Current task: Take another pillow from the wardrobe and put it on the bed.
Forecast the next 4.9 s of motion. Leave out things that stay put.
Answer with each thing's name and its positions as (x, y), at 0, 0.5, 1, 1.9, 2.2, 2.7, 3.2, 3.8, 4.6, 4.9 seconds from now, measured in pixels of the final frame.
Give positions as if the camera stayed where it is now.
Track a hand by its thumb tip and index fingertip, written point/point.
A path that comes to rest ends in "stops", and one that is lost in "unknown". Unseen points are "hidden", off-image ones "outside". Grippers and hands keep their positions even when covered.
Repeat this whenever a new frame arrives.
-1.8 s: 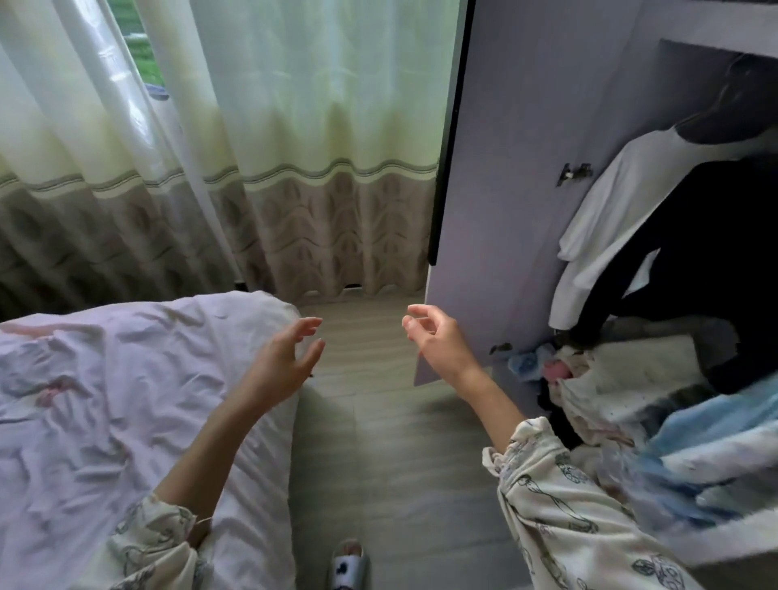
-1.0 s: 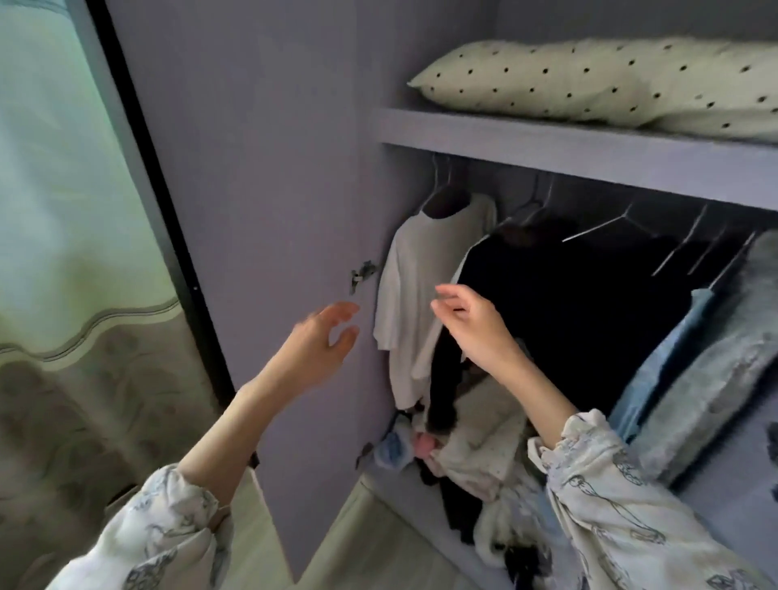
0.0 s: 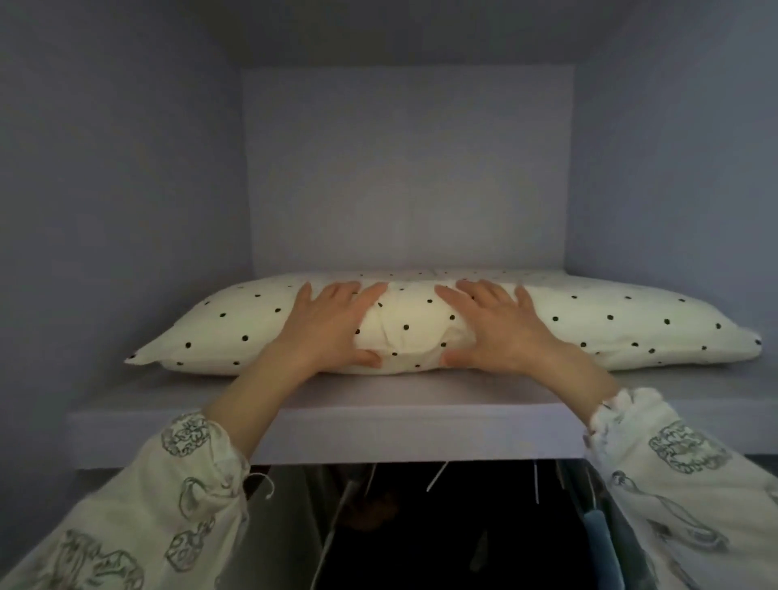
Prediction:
cream pillow with black polka dots: (438, 314) (431, 320) (514, 419) (492, 415) (487, 401) (495, 375) (497, 444) (528, 495) (519, 497) (503, 498)
left hand: (382, 357)/(382, 279) (381, 350)/(383, 304) (442, 512)/(429, 399) (444, 503)/(408, 404) (407, 450)/(394, 376) (423, 313)/(400, 219) (391, 360)/(344, 281) (398, 430)/(344, 331) (399, 372)/(357, 300) (390, 371)/(279, 301)
right hand: (439, 355)/(438, 282) (454, 359)/(455, 299) (564, 471)/(543, 369) (507, 421)/(495, 353) (471, 399)/(472, 335) (479, 450)/(478, 386) (509, 458)/(479, 401) (492, 437)/(456, 370) (580, 449)/(638, 367) (584, 428)/(688, 361)

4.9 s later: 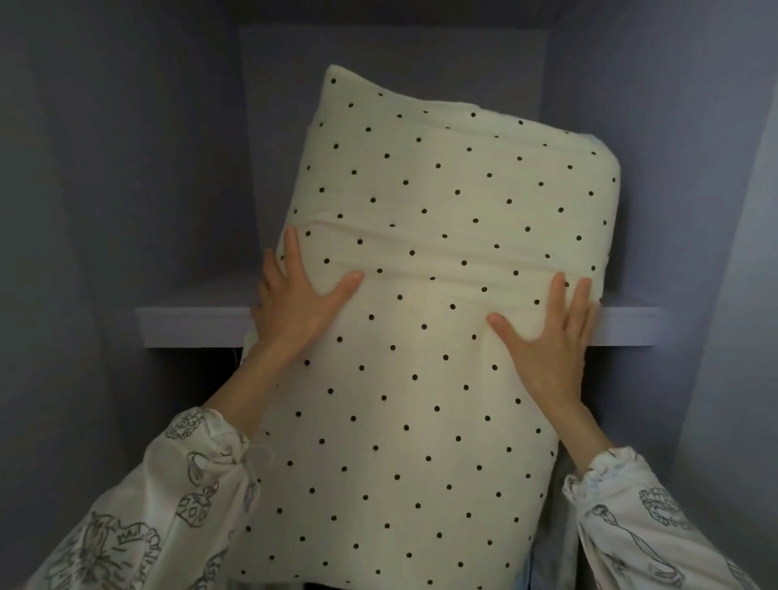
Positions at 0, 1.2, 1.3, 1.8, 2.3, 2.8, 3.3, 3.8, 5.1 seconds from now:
cream pillow with black polka dots: (425, 341) outside outside hidden hidden hidden hidden hidden hidden
left hand: (363, 272)/(287, 226) (381, 571)/(209, 497) outside unknown
right hand: (490, 314)/(563, 272) (557, 509)/(601, 426) (572, 581)/(605, 470) outside unknown

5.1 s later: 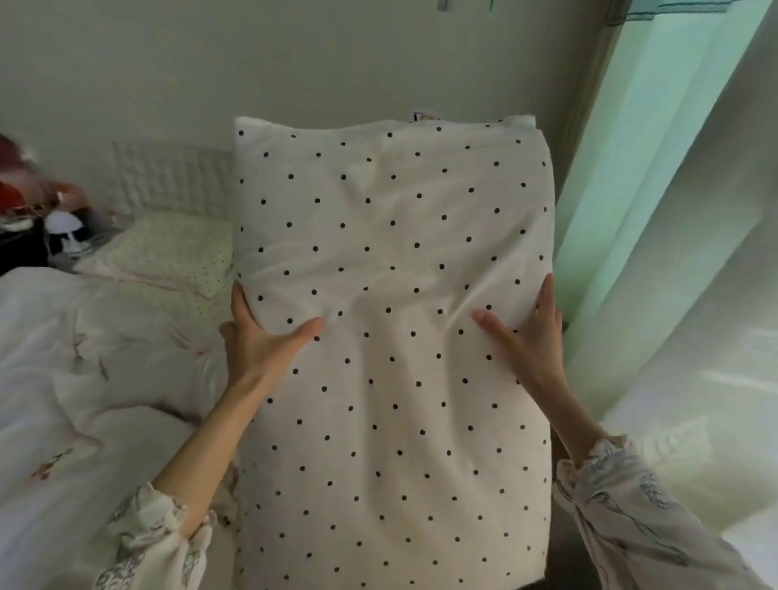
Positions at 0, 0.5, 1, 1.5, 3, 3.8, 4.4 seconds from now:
cream pillow with black polka dots: (393, 353) (420, 260) (391, 229) (361, 218) (319, 273) (308, 267) (312, 265)
left hand: (322, 318)/(238, 279) (371, 240)/(310, 221) (353, 216)/(303, 212) (330, 212)/(290, 221) (300, 278)/(277, 302) (287, 276)/(271, 291) (298, 277)/(286, 293)
right hand: (473, 308)/(541, 268) (463, 221)/(497, 198) (416, 192)/(435, 173) (372, 186)/(383, 168) (316, 252)/(320, 249) (309, 246)/(307, 240) (310, 243)/(318, 245)

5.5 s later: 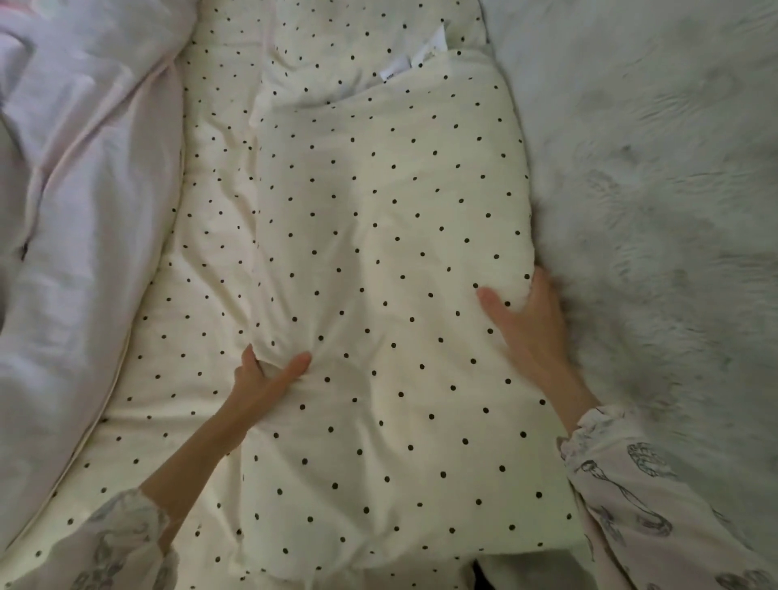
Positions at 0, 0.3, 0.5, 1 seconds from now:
cream pillow with black polka dots: (399, 310) (406, 302) (404, 290) (407, 284)
left hand: (309, 353)/(269, 341) (315, 357)/(285, 346) (312, 366)/(278, 347) (320, 448)/(279, 388)
right hand: (480, 288)/(517, 267) (501, 283)/(536, 268) (513, 321)/(544, 300) (501, 441)/(541, 397)

